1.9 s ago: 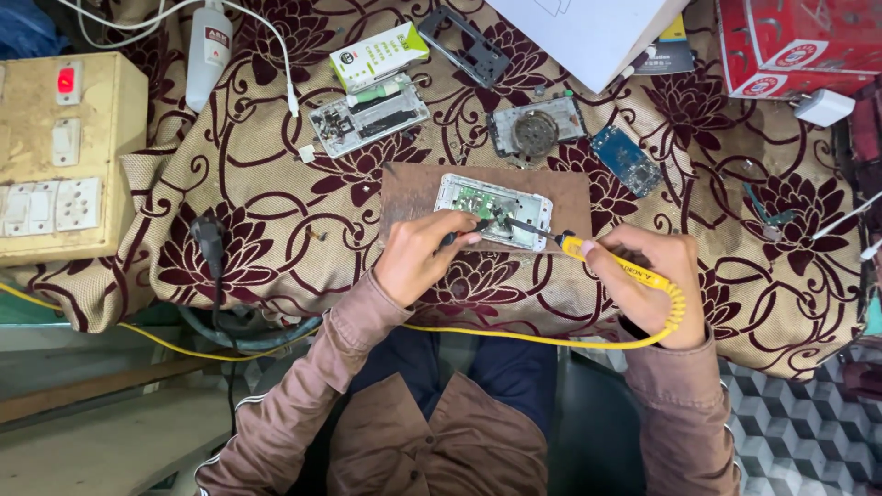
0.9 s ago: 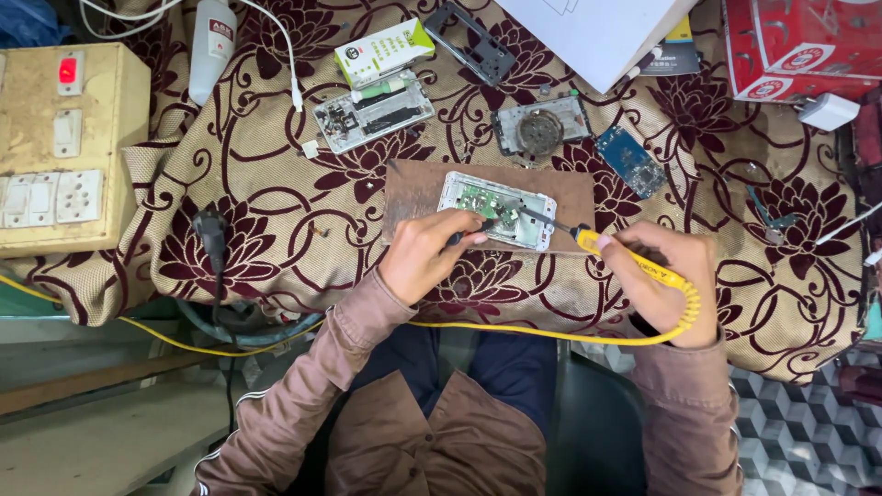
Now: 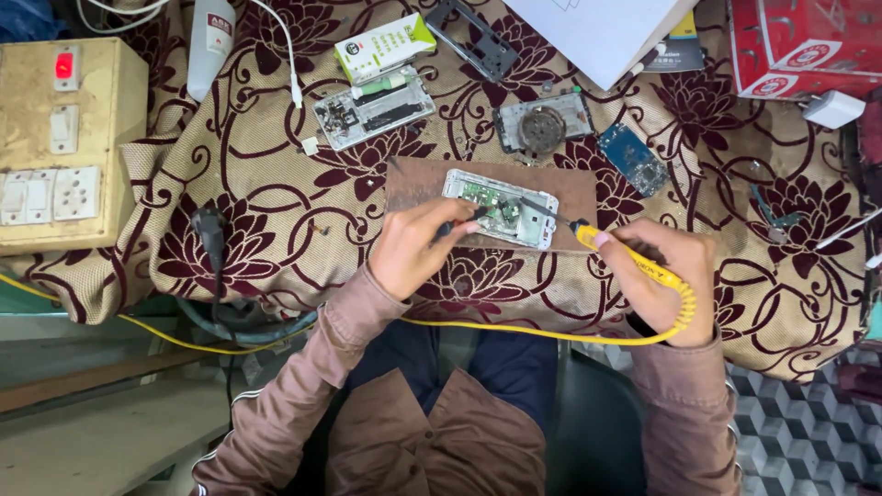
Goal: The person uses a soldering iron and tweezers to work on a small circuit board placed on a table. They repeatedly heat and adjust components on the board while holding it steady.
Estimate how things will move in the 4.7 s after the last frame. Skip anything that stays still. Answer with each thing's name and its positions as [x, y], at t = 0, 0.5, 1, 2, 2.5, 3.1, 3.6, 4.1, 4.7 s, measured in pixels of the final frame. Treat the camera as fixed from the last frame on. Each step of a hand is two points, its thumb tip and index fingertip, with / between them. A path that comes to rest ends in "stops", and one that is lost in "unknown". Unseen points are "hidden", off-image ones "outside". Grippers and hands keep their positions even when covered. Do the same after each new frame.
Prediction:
yellow soldering iron: [591, 237] [583, 240] [587, 239] [587, 236] [615, 229] [587, 241] [582, 250] [593, 235] [562, 232]
small dark-handled screwdriver: [459, 222] [470, 232] [462, 223] [459, 220] [450, 215] [442, 209] [442, 208] [439, 208] [403, 181]
left hand: [471, 227]/[464, 215] [480, 238]/[476, 221] [473, 229]/[469, 214] [474, 227]/[465, 212] [468, 217]/[460, 206] [457, 211]/[453, 197] [457, 210]/[451, 196] [455, 208]/[450, 194] [417, 181]/[412, 171]
right hand: [603, 238]/[609, 244] [593, 241]/[600, 246] [597, 240]/[603, 243] [599, 240]/[603, 245] [627, 230]/[628, 233] [594, 245]/[601, 244] [591, 254]/[596, 253] [603, 241]/[611, 242] [572, 246]/[579, 243]

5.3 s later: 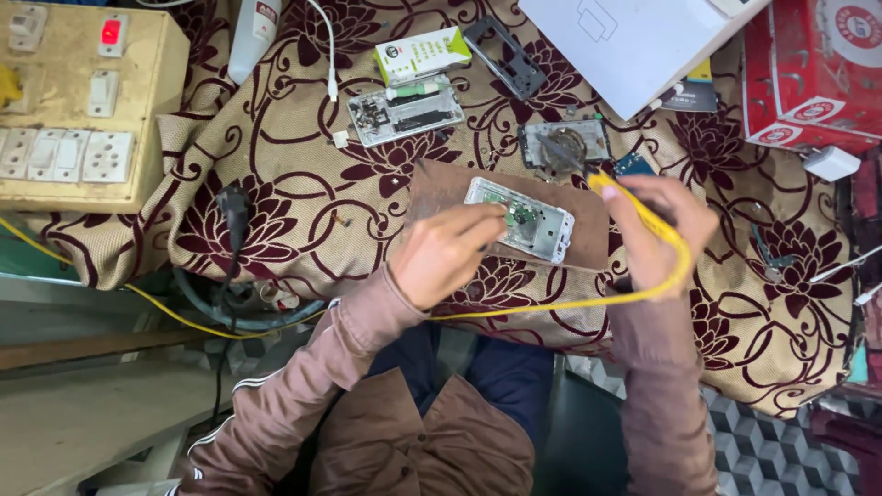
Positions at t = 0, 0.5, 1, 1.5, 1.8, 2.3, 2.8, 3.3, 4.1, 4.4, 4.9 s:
yellow soldering iron: [602, 183] [512, 121] [514, 133] [540, 131] [615, 208] [594, 263] stops
small dark-handled screwdriver: hidden hidden hidden hidden [480, 227] [484, 226] [481, 228] [474, 224] [455, 183] [456, 187] [446, 181]
blue circuit board: [637, 169] [637, 169] [637, 169] [637, 169] [637, 169] [637, 169] [637, 169] [637, 169] [654, 211] [650, 209] [647, 204]
left hand: [477, 240]/[497, 227] [473, 249]/[499, 228] [472, 249]/[499, 228] [468, 243]/[493, 224] [478, 229]/[490, 217] [475, 237]/[496, 220] [471, 238]/[492, 221] [483, 228]/[488, 213] [433, 197]/[451, 183] [437, 196]/[446, 181] [431, 187]/[435, 174]
right hand: [612, 195]/[622, 185] [520, 119]/[518, 111] [535, 141]/[531, 109] [551, 138]/[548, 124] [618, 232]/[626, 218] [596, 299]/[591, 266] [610, 318]/[592, 270] [666, 258]/[683, 240] [638, 239]/[675, 217] [647, 229]/[677, 208] [615, 236]/[621, 227]

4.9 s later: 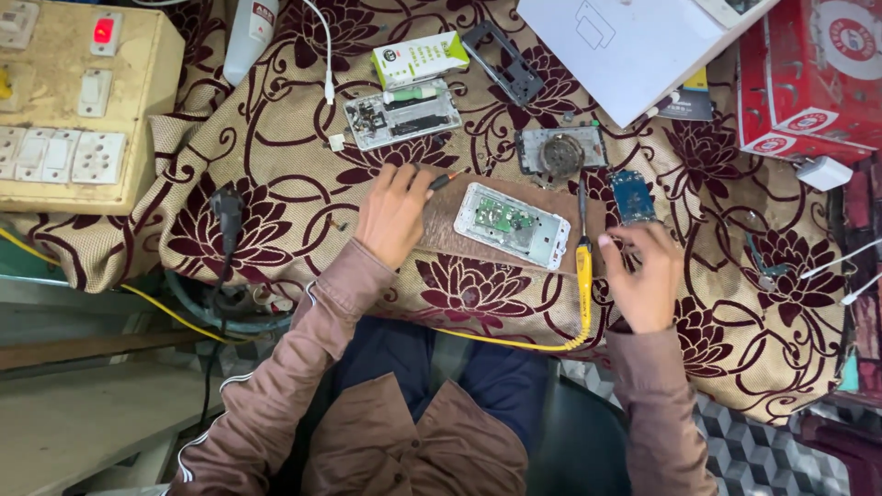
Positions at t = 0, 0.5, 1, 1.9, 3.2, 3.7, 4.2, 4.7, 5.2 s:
yellow soldering iron: [584, 259] [584, 259] [584, 259] [584, 259] [584, 257] [617, 285] [600, 286] [591, 281] [578, 285]
small dark-handled screwdriver: [440, 182] [438, 171] [429, 161] [432, 177] [431, 197] [439, 203] [468, 222] stops
round metal flux tin: [561, 154] [563, 153] [548, 120] [486, 147] stops
left hand: [425, 188]/[429, 175] [411, 182]/[426, 168] [401, 174]/[415, 156] [434, 185]/[430, 171] [451, 193]/[456, 179] [460, 203]/[471, 185] [489, 225]/[492, 214] [489, 234]/[494, 221] [490, 232]/[494, 220]
right hand: [605, 237]/[611, 228] [546, 159]/[576, 123] [533, 128]/[548, 87] [701, 253]/[706, 246] [575, 292]/[578, 266] [623, 303]/[635, 293] [621, 306]/[625, 297] [612, 295]/[616, 289] [595, 289]/[603, 293]

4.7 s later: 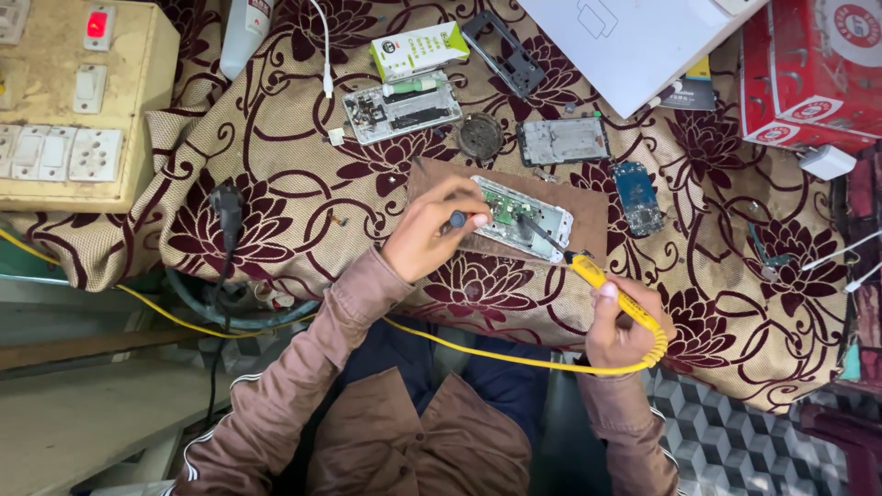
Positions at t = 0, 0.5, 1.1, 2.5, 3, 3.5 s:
yellow soldering iron: [588, 270] [575, 274] [596, 268] [606, 271] [581, 295] [566, 305]
small dark-handled screwdriver: [466, 216] [465, 217] [466, 218] [730, 131] [440, 167] [463, 168]
blue circuit board: [635, 198] [635, 198] [635, 198] [703, 154] [424, 203] [439, 204]
left hand: [484, 223]/[488, 210] [485, 221]/[489, 209] [485, 222]/[490, 208] [702, 131]/[739, 117] [431, 189]/[444, 174] [448, 199]/[472, 163]
right hand: [610, 284]/[614, 277] [593, 277]/[600, 282] [601, 285]/[611, 265] [613, 282]/[622, 268] [592, 305]/[600, 294] [577, 316]/[586, 304]

